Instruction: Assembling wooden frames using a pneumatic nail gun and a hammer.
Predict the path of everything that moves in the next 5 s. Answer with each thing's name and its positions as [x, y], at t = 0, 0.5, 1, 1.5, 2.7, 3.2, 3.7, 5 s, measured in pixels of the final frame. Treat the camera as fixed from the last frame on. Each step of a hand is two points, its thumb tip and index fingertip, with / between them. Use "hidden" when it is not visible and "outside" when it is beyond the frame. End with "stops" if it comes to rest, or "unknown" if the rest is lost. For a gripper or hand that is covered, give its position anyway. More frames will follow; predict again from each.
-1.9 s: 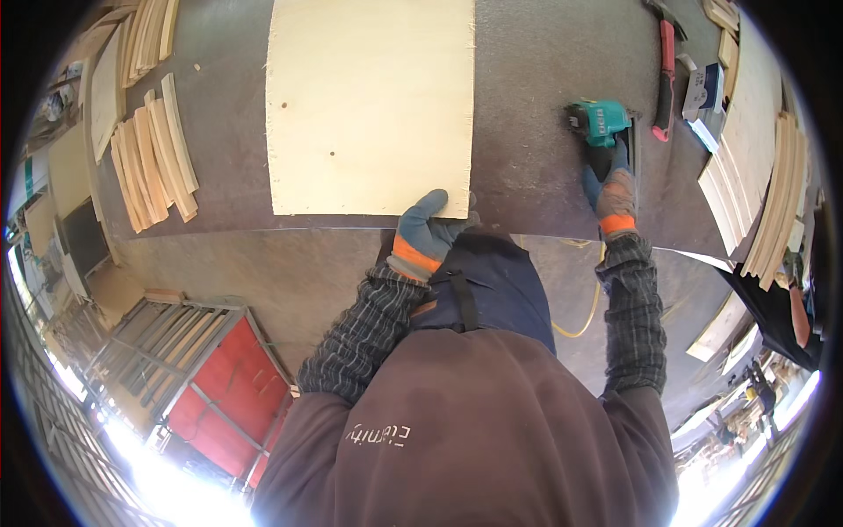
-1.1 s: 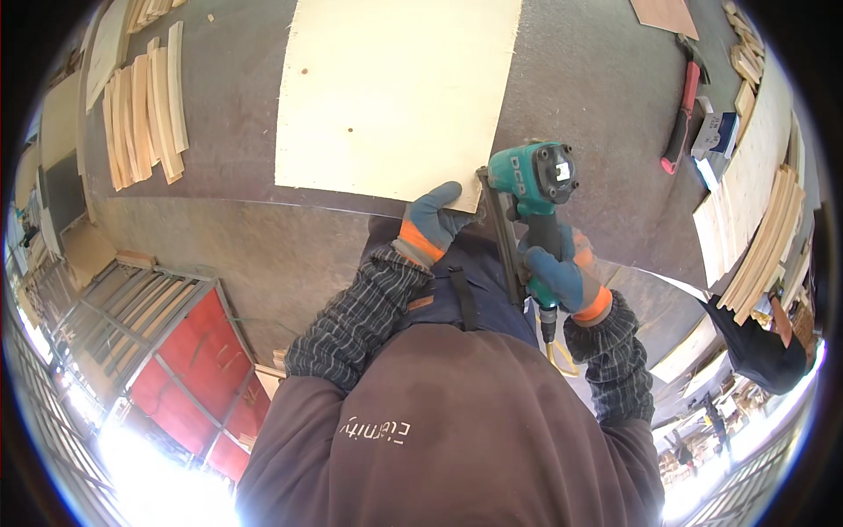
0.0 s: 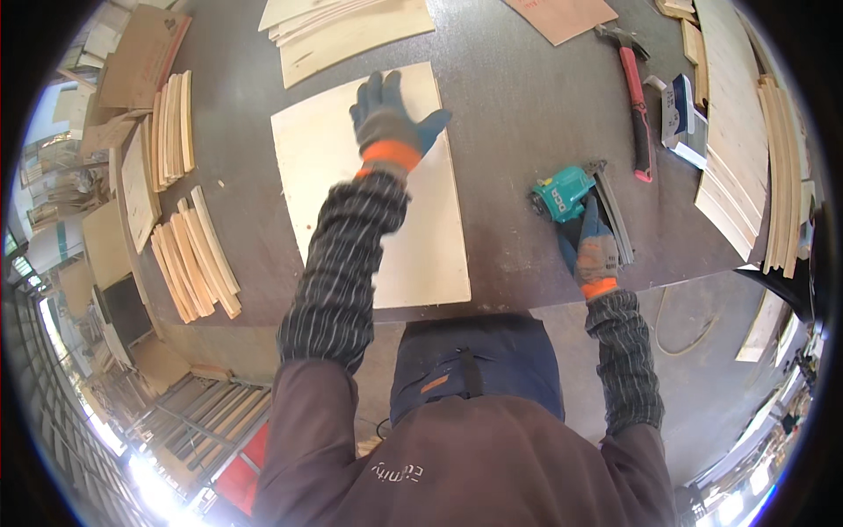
teal pneumatic nail gun: [580, 211] [579, 204] [566, 168] [432, 88] [475, 248] [489, 294] [579, 264] [620, 219]
plywood-faced wooden frame: [371, 184] [371, 184] [371, 184] [371, 184] [371, 184] [371, 184] [376, 189] [369, 227]
left hand: [440, 113]/[391, 73] [445, 97]/[414, 63] [426, 86]/[414, 63] [418, 83]/[424, 63] [427, 76]/[423, 55] [412, 79]/[420, 59] [440, 75]/[417, 51] [398, 286]/[413, 291]
right hand: [564, 236]/[591, 194] [566, 237]/[596, 193] [564, 216]/[559, 190] [462, 117]/[460, 121] [486, 291]/[485, 283] [492, 335]/[490, 337] [571, 301]/[587, 272] [482, 155]/[490, 122]

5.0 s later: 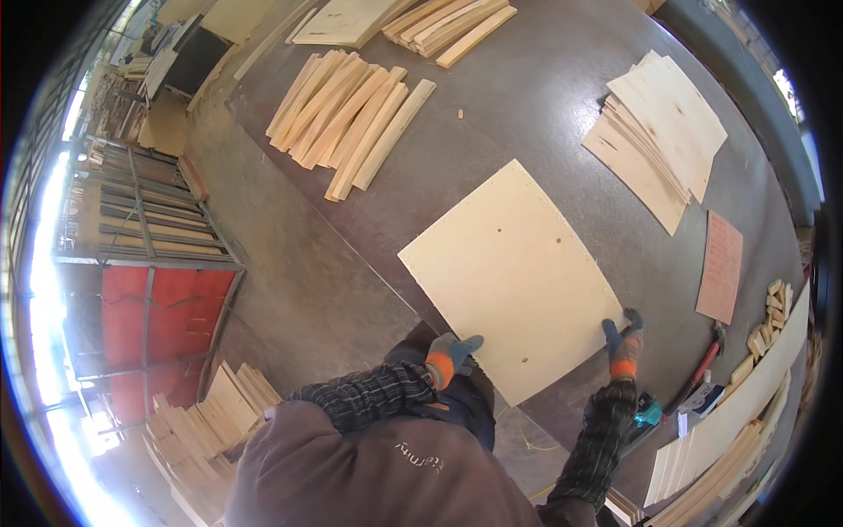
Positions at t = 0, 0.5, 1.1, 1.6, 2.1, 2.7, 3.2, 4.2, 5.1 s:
plywood-faced wooden frame: [511, 279] [570, 271] [601, 249] stops
narrow wooden slat: [394, 133] [394, 133] [406, 121] [401, 134] [486, 295] [513, 298] [529, 311] hidden hidden
left hand: [482, 333]/[478, 343] [533, 268]/[523, 251] [399, 176]/[385, 156] [400, 165]/[382, 167] [512, 323]/[497, 338] [459, 268]/[456, 240] [491, 275]/[480, 255] [493, 272]/[487, 257] [552, 333]/[578, 318]
right hand: [611, 320]/[629, 306] [588, 382]/[603, 382] [584, 375]/[603, 373] [531, 375]/[546, 362] [506, 378]/[537, 360] [555, 371]/[599, 369] [572, 361]/[593, 356] [584, 370]/[583, 371] [579, 371]/[578, 372]

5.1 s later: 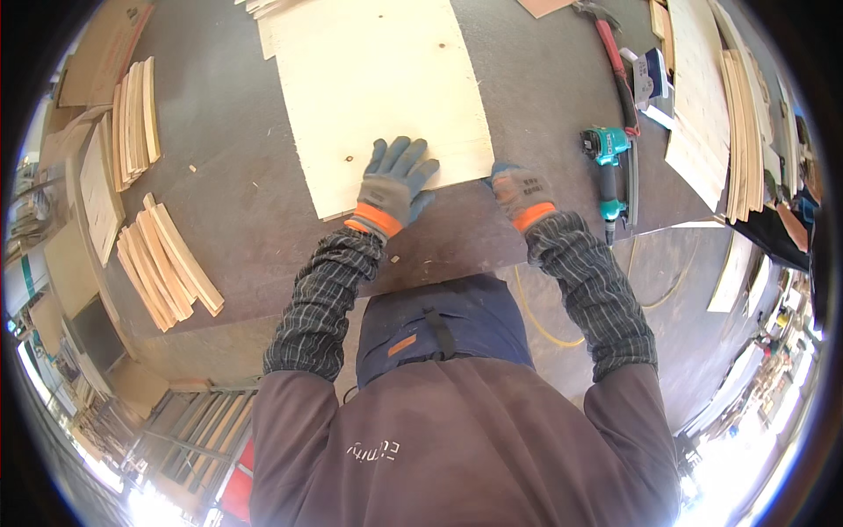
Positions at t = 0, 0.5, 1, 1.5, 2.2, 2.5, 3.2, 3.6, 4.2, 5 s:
teal pneumatic nail gun: [610, 169] [612, 159] [605, 193] [534, 206] [506, 214] [494, 220] [581, 211] [614, 218] [641, 220] [605, 184]
left hand: [426, 194]/[427, 160] [426, 195]/[430, 170] [424, 193]/[428, 166] [429, 191]/[432, 165] [432, 191]/[436, 160] [372, 220]/[361, 192] [529, 262]/[515, 203] [558, 258]/[555, 202] [580, 267]/[578, 210] [546, 159]/[563, 170]
right hand: [502, 183]/[505, 183] [587, 173]/[615, 157] [590, 217]/[588, 209] [526, 222]/[524, 218] [501, 237]/[493, 216] [492, 241]/[482, 224] [557, 247]/[556, 236] [589, 250]/[593, 242] [627, 231]/[617, 202] [600, 197]/[585, 196]

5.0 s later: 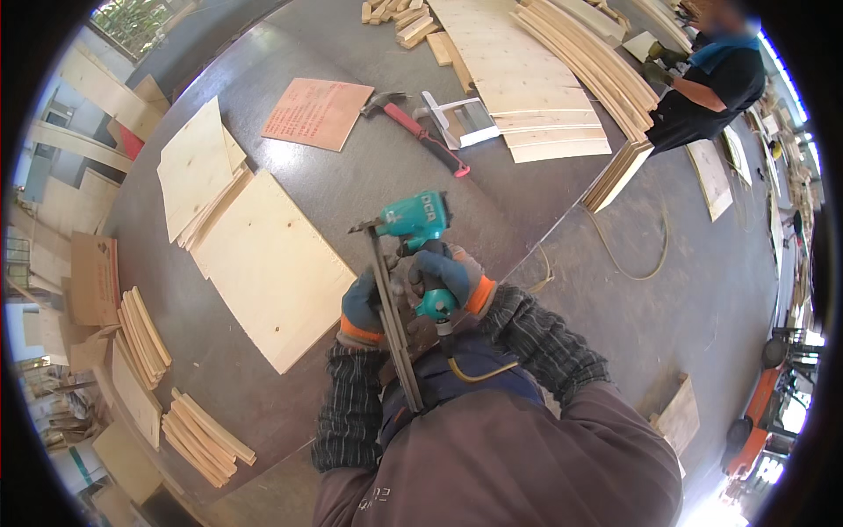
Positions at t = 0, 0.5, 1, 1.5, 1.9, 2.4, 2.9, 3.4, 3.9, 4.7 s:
teal pneumatic nail gun: [416, 250] [386, 246] [394, 240] [395, 231] [395, 236] [407, 233] [408, 232] [393, 251] [399, 273] [431, 278]
strip of metal nails: hidden hidden hidden hidden [458, 124] [428, 154] [401, 228] hidden hidden hidden
left hand: [366, 266]/[393, 260] [355, 253]/[374, 242] [372, 250]/[387, 242] [381, 246]/[391, 233] [386, 247]/[392, 234] [409, 236]/[407, 221] [429, 233]/[426, 219] [418, 250]/[415, 236] [397, 250]/[409, 251] [448, 262]/[457, 266]
right hand: [427, 260]/[422, 266] [464, 136]/[464, 136] [457, 139]/[458, 142] [456, 128]/[456, 130] [460, 129]/[459, 132] [451, 161]/[444, 157] [405, 231]/[404, 221] [398, 257]/[398, 237] [505, 359]/[481, 312] [472, 295]/[465, 265]

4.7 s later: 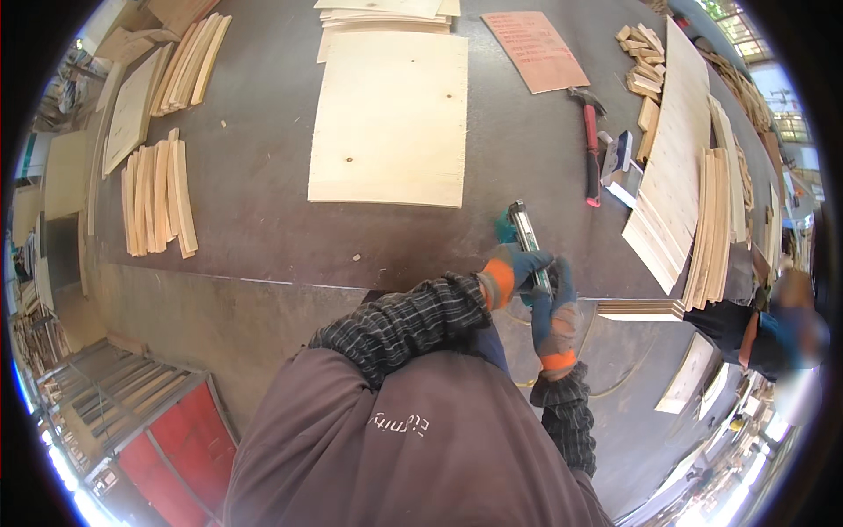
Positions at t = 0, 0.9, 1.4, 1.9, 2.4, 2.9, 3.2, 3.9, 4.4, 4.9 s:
teal pneumatic nail gun: [527, 250] [478, 247] [390, 219] [344, 199] [360, 207] [393, 213] [431, 220] [479, 230] [548, 214] [548, 224]
left hand: [550, 253]/[549, 261] [329, 205]/[321, 177] [333, 202]/[326, 179] [335, 199]/[329, 179] [336, 200]/[331, 178] [333, 202]/[325, 178] [329, 200]/[323, 178] [324, 201]/[316, 179] [326, 187]/[310, 175] [337, 188]/[332, 191]
right hand: [551, 292]/[560, 267] [478, 272]/[476, 267] [397, 238]/[400, 232] [353, 217]/[358, 217] [366, 218]/[370, 217] [401, 229]/[403, 225] [432, 237]/[435, 232] [477, 245]/[479, 242] [543, 231]/[558, 210] [470, 196]/[476, 197]

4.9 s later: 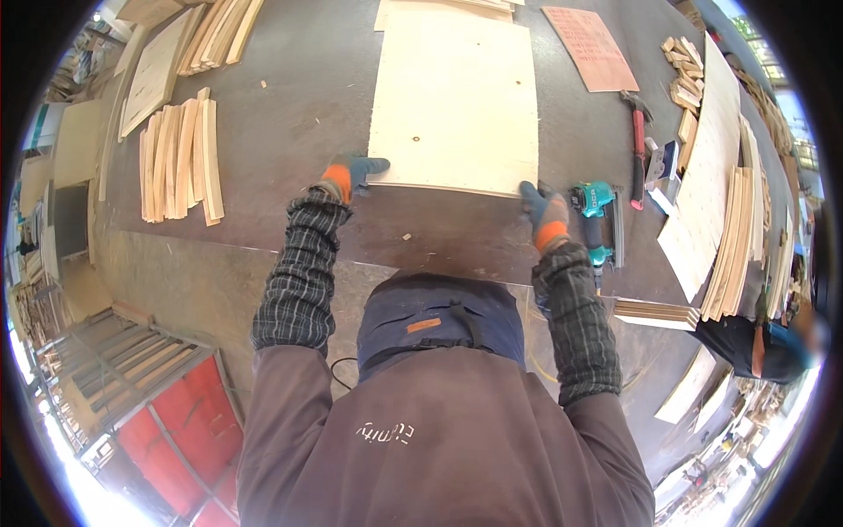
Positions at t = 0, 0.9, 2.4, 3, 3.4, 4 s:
plywood-faced wooden frame: [456, 103] [409, 132] [222, 139] [227, 122] [227, 136] [240, 125]
red-handled claw hammer: [639, 148] [639, 148] [639, 148] [636, 143] [666, 136] hidden
left hand: [387, 162]/[378, 165] [406, 264]/[407, 237] [130, 117]/[139, 78] [227, 85]/[202, 60] [232, 80]/[205, 64] [243, 68]/[211, 56]
right hand: [524, 185]/[527, 186] [427, 295]/[463, 197] [571, 234]/[585, 227] [625, 178]/[629, 189] [637, 181]/[634, 174] outside

